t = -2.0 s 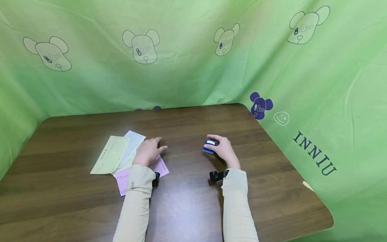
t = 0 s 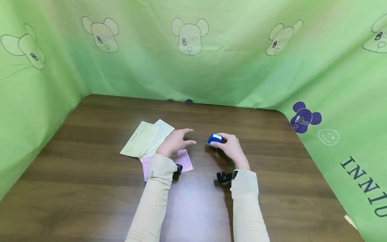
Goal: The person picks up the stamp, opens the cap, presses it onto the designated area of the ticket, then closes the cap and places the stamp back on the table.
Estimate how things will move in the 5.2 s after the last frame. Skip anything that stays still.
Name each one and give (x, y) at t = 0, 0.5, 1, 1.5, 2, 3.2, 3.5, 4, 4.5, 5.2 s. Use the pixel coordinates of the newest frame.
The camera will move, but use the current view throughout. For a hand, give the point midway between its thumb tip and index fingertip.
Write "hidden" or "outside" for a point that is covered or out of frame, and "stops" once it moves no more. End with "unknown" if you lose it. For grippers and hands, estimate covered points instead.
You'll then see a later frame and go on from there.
blue stamp: (215, 139) (202, 134) (200, 135) (200, 132) (201, 131) (201, 131) (201, 131) stops
right hand: (223, 139) (210, 136) (208, 135) (208, 132) (209, 131) (209, 132) (208, 133) (212, 132) stops

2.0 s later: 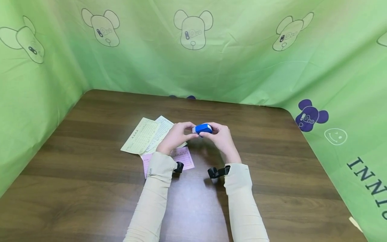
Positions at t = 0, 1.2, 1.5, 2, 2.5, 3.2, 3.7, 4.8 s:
clear plastic stamp cap: (194, 130) (194, 131) (194, 131) (193, 132) (193, 132) (192, 134) (190, 135) (179, 134)
left hand: (209, 133) (208, 134) (208, 135) (206, 135) (206, 135) (203, 137) (201, 136) (189, 135)

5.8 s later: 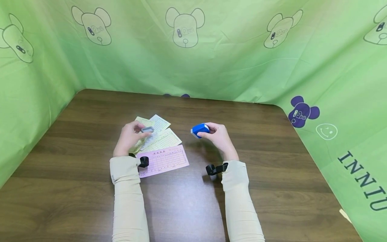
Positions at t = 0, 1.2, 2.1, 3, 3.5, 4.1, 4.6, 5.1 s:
clear plastic stamp cap: (148, 130) (121, 130) (122, 133) stops
left hand: (157, 131) (130, 130) (131, 131) (158, 132) (167, 137) (169, 145) (166, 151) (163, 154)

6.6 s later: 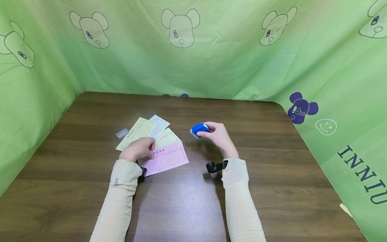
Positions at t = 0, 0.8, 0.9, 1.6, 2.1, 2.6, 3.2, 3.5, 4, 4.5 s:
pink paper ticket: (162, 159) (173, 146) (175, 147) (181, 151) stops
left hand: (163, 154) (175, 144) (177, 144) (186, 142) (186, 141) (186, 144) (186, 149) stops

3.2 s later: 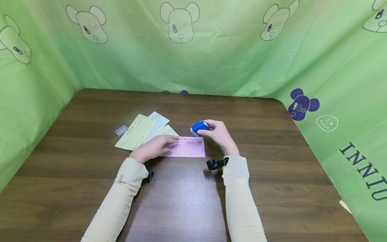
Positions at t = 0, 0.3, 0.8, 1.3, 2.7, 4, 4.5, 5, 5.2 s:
blue stamp: (200, 128) (199, 128) (201, 132) (200, 134) (201, 140) (199, 148) stops
right hand: (209, 128) (208, 129) (208, 133) (209, 133) (210, 139) (206, 149) stops

